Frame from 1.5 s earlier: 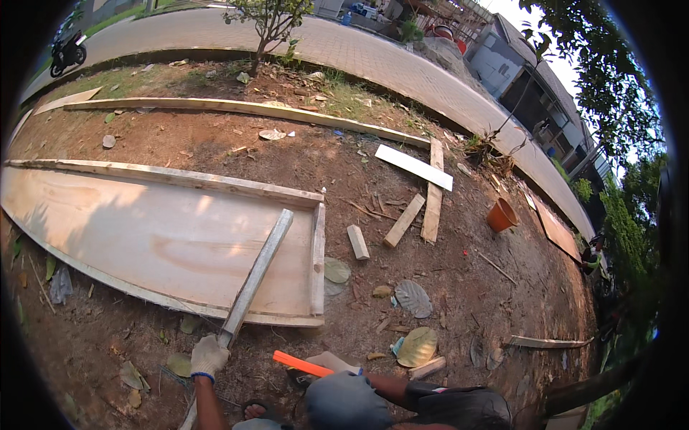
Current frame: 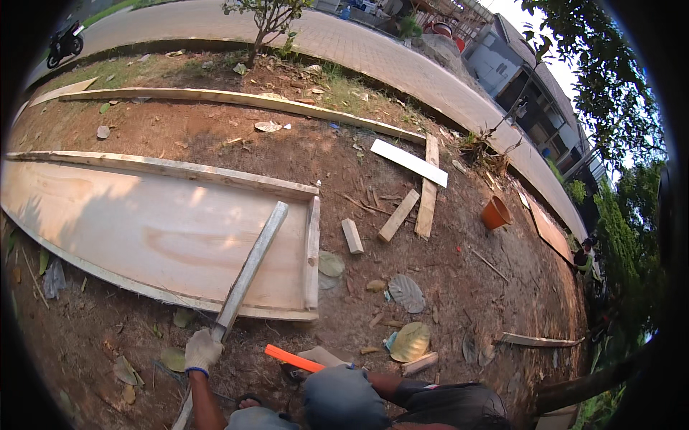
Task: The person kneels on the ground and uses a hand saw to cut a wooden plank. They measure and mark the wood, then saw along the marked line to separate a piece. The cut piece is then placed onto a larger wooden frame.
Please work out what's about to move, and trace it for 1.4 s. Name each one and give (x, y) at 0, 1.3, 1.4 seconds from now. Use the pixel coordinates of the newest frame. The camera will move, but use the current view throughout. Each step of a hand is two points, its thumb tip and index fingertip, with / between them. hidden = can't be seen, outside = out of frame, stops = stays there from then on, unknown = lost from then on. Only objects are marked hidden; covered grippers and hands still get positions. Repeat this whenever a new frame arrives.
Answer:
hand saw with orange handle: (294, 359) (258, 342) (258, 342)
right hand: (291, 368)/(295, 365) (263, 354)/(266, 350) (263, 355)/(266, 352)

